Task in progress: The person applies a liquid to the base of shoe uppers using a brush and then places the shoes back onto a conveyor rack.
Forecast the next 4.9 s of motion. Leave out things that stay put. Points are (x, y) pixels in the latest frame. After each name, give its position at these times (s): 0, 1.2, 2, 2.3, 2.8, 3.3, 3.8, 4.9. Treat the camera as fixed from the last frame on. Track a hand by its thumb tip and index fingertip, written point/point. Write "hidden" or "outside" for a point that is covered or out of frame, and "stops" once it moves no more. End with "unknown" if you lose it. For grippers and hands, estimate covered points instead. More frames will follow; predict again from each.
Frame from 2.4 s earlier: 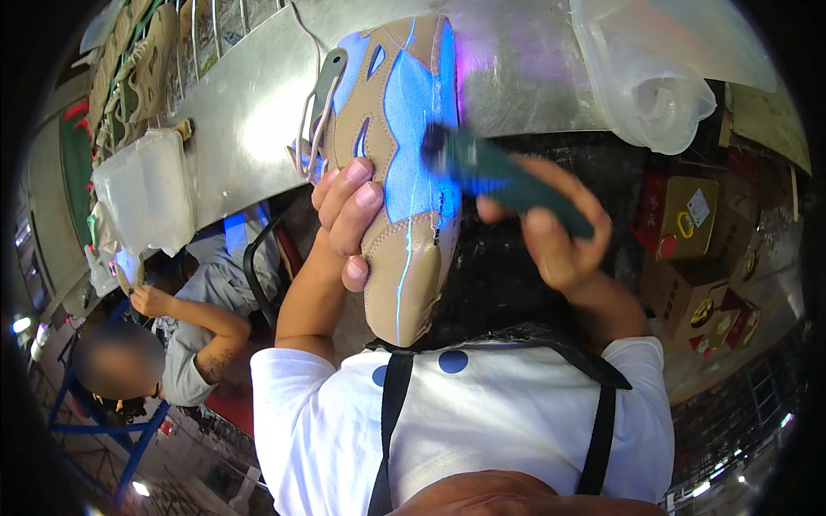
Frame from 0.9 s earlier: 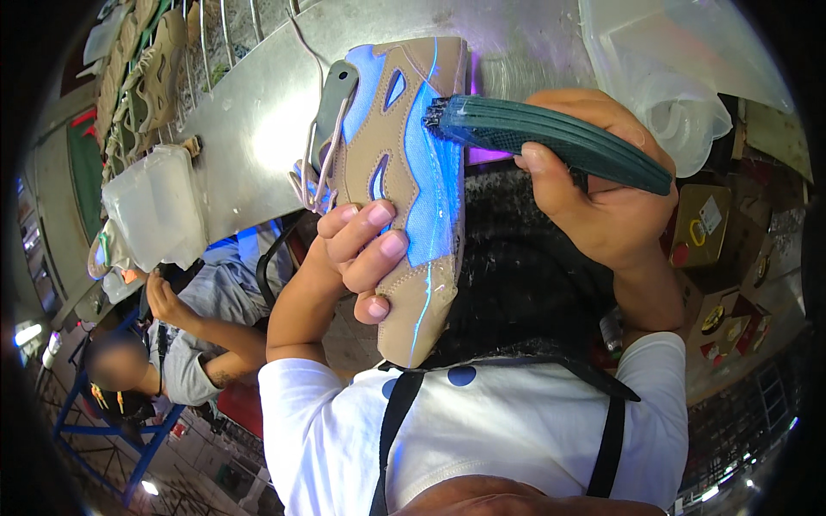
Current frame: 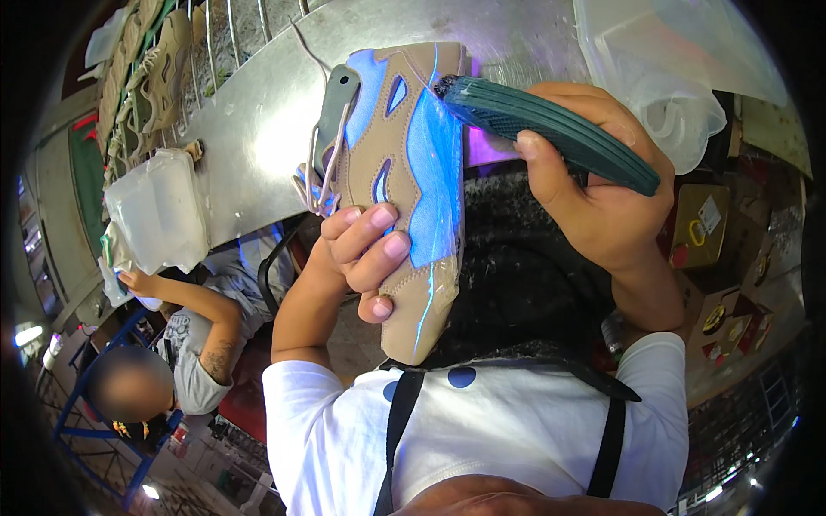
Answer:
dark green brush: (545, 129) (552, 253) (557, 349) (569, 363) (576, 420) (603, 487) (784, 382) hidden
tan shoe upper with mesh panels: (405, 196) (407, 196) (416, 205) (426, 222) (446, 237) (488, 206) (545, 80) (420, 17)
left hand: (439, 270)/(379, 305) (438, 265)/(390, 305) (418, 254)/(405, 281) (423, 240)/(415, 267) (429, 203)/(427, 214) (456, 159)/(465, 64) (471, 150)/outside (401, 187)/(444, 35)
right hand: (532, 136)/(542, 104) (554, 269)/(544, 238) (561, 360)/(569, 317) (574, 377)/(575, 334) (577, 460)/(595, 398) (597, 487)/(651, 473) unknown

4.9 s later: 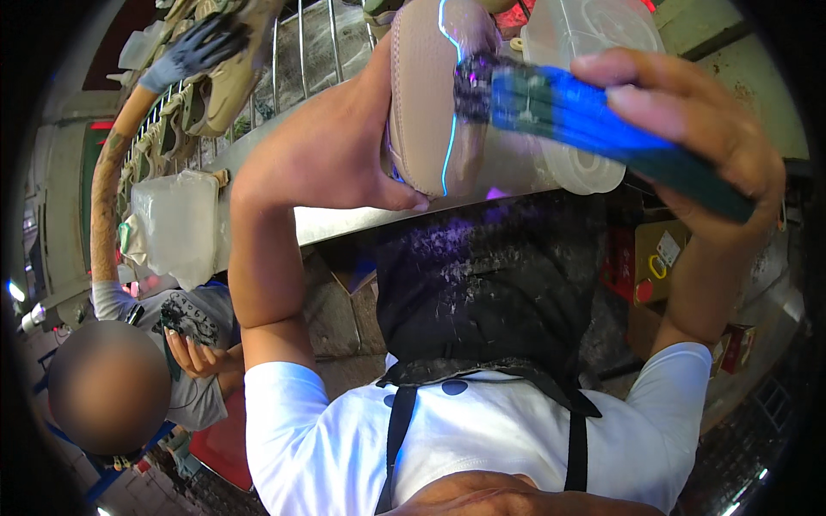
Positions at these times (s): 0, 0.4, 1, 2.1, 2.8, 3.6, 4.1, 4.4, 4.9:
dark green brush: (600, 126) (576, 169) (532, 153) (525, 139) (624, 173) (595, 219) (594, 292) (592, 211) (567, 266)
tan shoe upper with mesh panels: (436, 97) (444, 101) (418, 124) (407, 129) (336, 125) (428, 184) (450, 215) (445, 216) (428, 213)
left hand: (414, 200)/(448, 108) (417, 168)/(447, 66) (438, 136)/(403, 3) (420, 147)/(391, 11) (387, 212)/(297, 133) (392, 199)/(371, 103) (414, 223)/(406, 111) (408, 232)/(399, 111) (399, 214)/(382, 101)
right hand: (639, 154)/(615, 96) (586, 188)/(568, 163) (543, 175)/(527, 144) (536, 154)/(518, 114) (630, 172)/(632, 158) (637, 196)/(612, 188) (619, 304)/(601, 256) (611, 237)/(604, 179) (577, 289)/(569, 244)

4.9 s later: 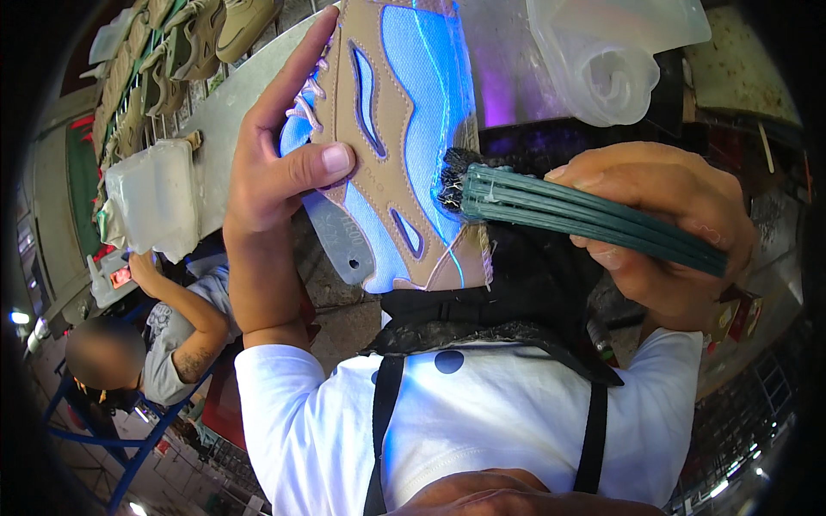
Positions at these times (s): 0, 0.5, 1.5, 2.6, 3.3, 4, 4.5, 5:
dark green brush: (581, 213) (596, 234) (676, 150) (592, 37) (669, 100) hidden hidden hidden
tan shoe upper with mesh panels: (394, 144) (389, 146) (371, 105) (341, 160) (312, 172) outside outside outside
left hand: (345, 148)/(333, 23) (337, 131)/(327, 22) (256, 87)/(315, 41) (332, 180)/(401, 214) (301, 190)/(368, 192) outside outside outside
right hand: (594, 245)/(584, 181) (605, 266)/(597, 203) (702, 216)/(664, 136) (661, 126)/(627, 55) (712, 139)/(685, 72) unknown

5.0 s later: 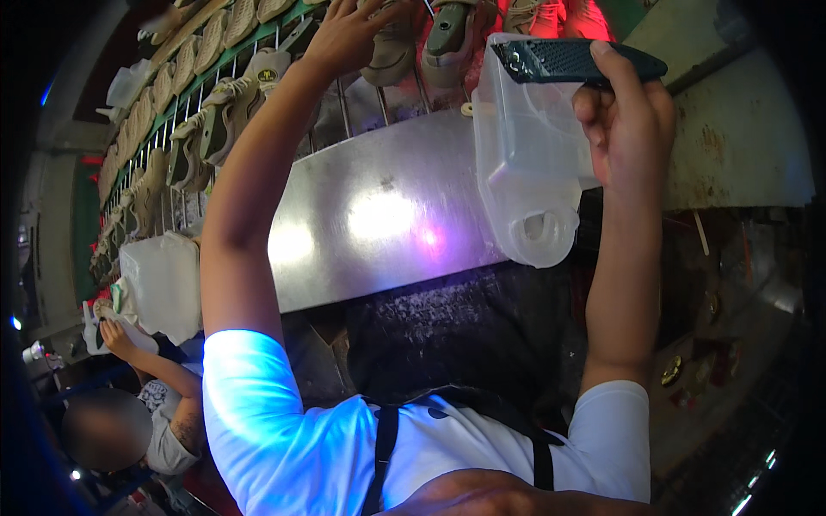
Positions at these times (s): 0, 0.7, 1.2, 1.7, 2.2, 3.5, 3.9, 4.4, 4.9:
dark green brush: (577, 62) (629, 225) (562, 237) (556, 216) (573, 238) (570, 262) (581, 290) (623, 83) (616, 100)
left hand: (379, 32)/(403, 4) (466, 193)/(500, 178) (467, 196)/(504, 178) (468, 199)/(507, 179) (464, 203)/(506, 181) (465, 207)/(505, 181) (461, 208)/(503, 180) (470, 186)/(459, 183) (423, 171)/(421, 152)
right hand: (602, 48)/(600, 63) (648, 246)/(645, 202) (565, 255)/(552, 224) (578, 255)/(561, 249) (563, 251)/(572, 229) (566, 258)/(579, 233) (589, 269)/(583, 266) (680, 49)/(650, 58) (657, 40)/(622, 62)

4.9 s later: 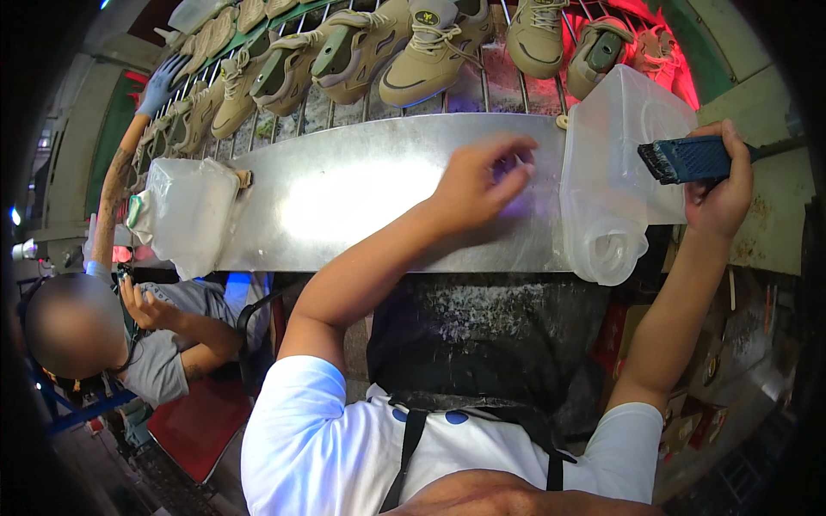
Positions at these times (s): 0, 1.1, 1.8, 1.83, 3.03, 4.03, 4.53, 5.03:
dark green brush: (694, 159) (690, 150) (691, 150) (691, 148) (662, 139) (639, 267) (629, 265) (642, 293)
tan shoe upper with mesh panels: (292, 70) (292, 70) (320, 43) (316, 41) (434, 166) (393, 136) (363, 144) (413, 276)
left hand: (523, 170)/(526, 154) (365, 87)/(358, 63) (320, 55)/(287, 52) (317, 54)/(281, 53) (461, 208)/(530, 148) (414, 189)/(443, 160) (391, 193)/(406, 164) (358, 237)/(398, 205)
right hand: (732, 123)/(705, 132) (725, 116)/(700, 126) (724, 116)/(701, 125) (724, 115)/(701, 124) (715, 114)/(700, 124) (640, 268)/(641, 250) (627, 272)/(624, 248) (658, 294)/(651, 283)

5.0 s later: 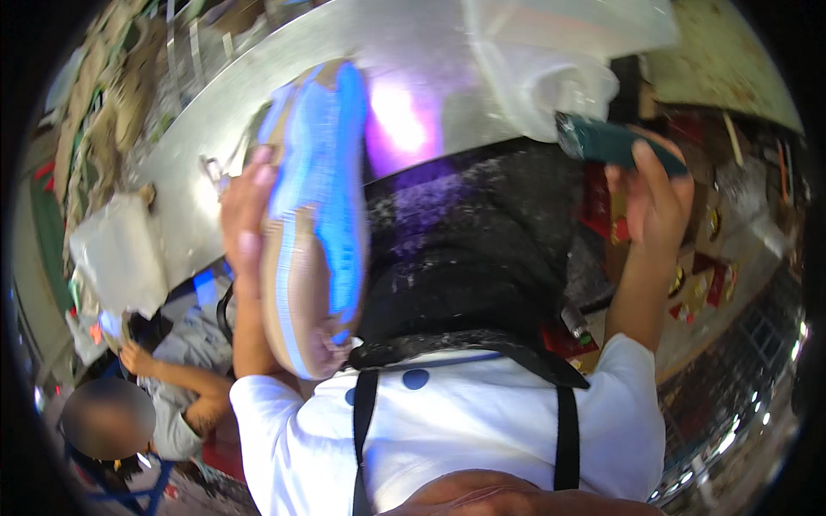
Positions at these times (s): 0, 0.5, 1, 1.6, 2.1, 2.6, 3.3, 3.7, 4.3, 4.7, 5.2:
dark green brush: (619, 144) (410, 183) (426, 175) (434, 153) (434, 120) (447, 102) (442, 192) (454, 231) (467, 269) (473, 317) (487, 367)
tan shoe upper with mesh panels: (312, 213) (330, 214) (324, 214) (324, 208) (330, 206) (337, 203) (326, 208) (326, 212) (332, 223) (342, 238) (357, 259)
left hand: (222, 208)/(264, 144) (327, 262)/(304, 241) (339, 249)/(302, 262) (327, 269)/(314, 277) (336, 266)/(333, 283) (342, 264)/(348, 281) (324, 269)/(325, 237) (330, 270)/(332, 261) (336, 253)/(338, 244) (341, 230)/(341, 237) (337, 201)/(333, 195)
right hand: (641, 144)/(628, 130) (451, 217)/(422, 177) (433, 192)/(419, 155) (437, 168)/(419, 143) (420, 138)/(418, 106) (426, 116)/(431, 89) (457, 209)/(433, 177) (462, 248)/(441, 220) (481, 288)/(455, 258) (475, 329)/(464, 296) (506, 397)/(489, 338)

